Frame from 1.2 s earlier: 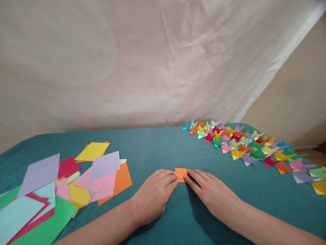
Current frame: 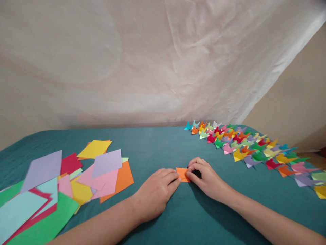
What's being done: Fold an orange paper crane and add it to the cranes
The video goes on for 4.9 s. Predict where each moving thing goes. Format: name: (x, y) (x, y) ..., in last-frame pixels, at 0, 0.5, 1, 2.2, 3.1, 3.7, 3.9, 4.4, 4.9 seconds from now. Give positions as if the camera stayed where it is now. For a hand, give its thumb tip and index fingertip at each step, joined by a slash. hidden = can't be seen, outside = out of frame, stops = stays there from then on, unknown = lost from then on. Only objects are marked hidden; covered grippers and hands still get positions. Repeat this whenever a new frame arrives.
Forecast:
right hand: (189, 172)/(189, 177) (188, 172)/(189, 177) (189, 172)/(189, 176) (188, 174)/(189, 173) (196, 184)/(186, 179) (197, 181)/(186, 176) (196, 183)/(186, 178) (195, 182)/(188, 179) (196, 181)/(189, 177)

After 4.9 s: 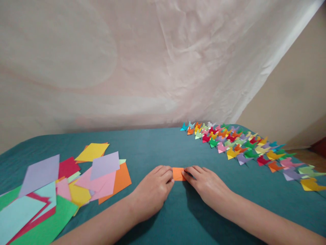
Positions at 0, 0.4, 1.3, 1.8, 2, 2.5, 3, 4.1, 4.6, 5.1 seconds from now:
left hand: (173, 186)/(176, 186) (166, 184)/(178, 179) (172, 187)/(181, 182) (166, 186)/(178, 180) (163, 186)/(178, 176) (169, 183)/(178, 170) (167, 176)/(172, 172) (174, 186)/(174, 181) (173, 183)/(176, 184) (171, 178)/(172, 179)
right hand: (192, 179)/(185, 176) (194, 181)/(184, 175) (195, 181)/(185, 175) (188, 174)/(185, 170) (185, 176)/(184, 170) (181, 170)/(181, 168) (171, 164)/(170, 160) (188, 180)/(177, 179) stops

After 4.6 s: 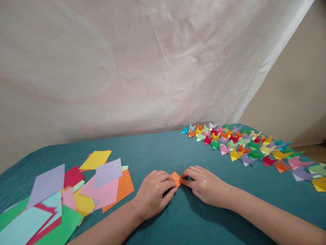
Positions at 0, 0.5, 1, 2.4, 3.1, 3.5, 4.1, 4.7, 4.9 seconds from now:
left hand: (175, 189)/(178, 189) (173, 183)/(175, 185) (172, 182)/(173, 185) (173, 178)/(173, 182) (173, 186)/(177, 180) (172, 179)/(172, 182) stops
right hand: (191, 184)/(181, 184) (191, 186)/(180, 185) (190, 187)/(179, 187) (192, 187)/(176, 185) (188, 188)/(176, 186) (191, 185)/(176, 182) (183, 179)/(176, 177) (181, 181)/(177, 178) (182, 182)/(177, 178)

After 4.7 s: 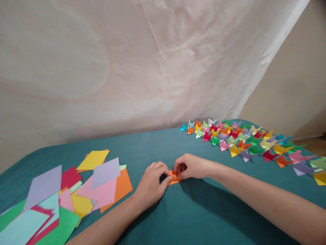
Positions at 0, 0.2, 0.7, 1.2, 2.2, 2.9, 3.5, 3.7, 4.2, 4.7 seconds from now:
left hand: (171, 177)/(171, 180) (171, 178)/(171, 180) (171, 176)/(171, 179) (171, 176)/(171, 179) (179, 205)/(176, 182) (180, 209)/(176, 182) (178, 206)/(175, 180) (178, 207)/(174, 179) (177, 206)/(175, 180) (175, 206)/(174, 181)
right hand: (180, 179)/(175, 176) (180, 180)/(175, 176) (181, 179)/(175, 182) (190, 186)/(175, 182) (188, 188)/(175, 182) stops

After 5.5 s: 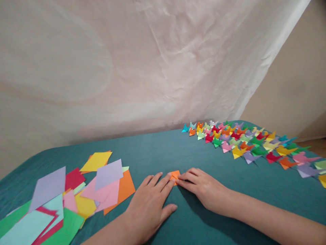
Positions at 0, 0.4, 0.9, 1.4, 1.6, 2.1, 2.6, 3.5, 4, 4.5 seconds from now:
left hand: (177, 207)/(177, 181) (179, 207)/(178, 182) (179, 206)/(178, 182) (178, 207)/(178, 183) (177, 207)/(177, 182) (174, 205)/(176, 180) (174, 204)/(176, 180) (176, 194)/(176, 178) (182, 200)/(177, 178) (178, 197)/(177, 180)
right hand: (190, 189)/(175, 183) (190, 190)/(175, 184) (192, 191)/(179, 187) (195, 183)/(179, 181) (191, 187)/(176, 182) (192, 190)/(174, 184) stops

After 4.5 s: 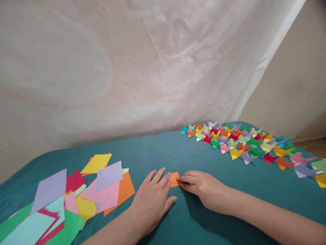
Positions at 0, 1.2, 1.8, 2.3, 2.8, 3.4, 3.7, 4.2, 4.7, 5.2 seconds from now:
small orange folded origami paper: (174, 179) (175, 182) (177, 183) (176, 186) (178, 184) (179, 180) stops
left hand: (177, 198)/(176, 181) (171, 186)/(172, 172) (177, 189)/(177, 178) (175, 186)/(176, 188) (173, 185)/(177, 188) (177, 187)/(178, 187) (177, 187)/(176, 190) (177, 189)/(178, 189) (177, 185)/(178, 189) (177, 181)/(177, 186)
right hand: (188, 191)/(178, 188) (186, 188)/(185, 185) (184, 185)/(188, 188) (186, 186)/(184, 188) (187, 187)/(187, 191) (186, 185)/(188, 189) (185, 185)/(186, 189) (185, 182)/(186, 184) stops

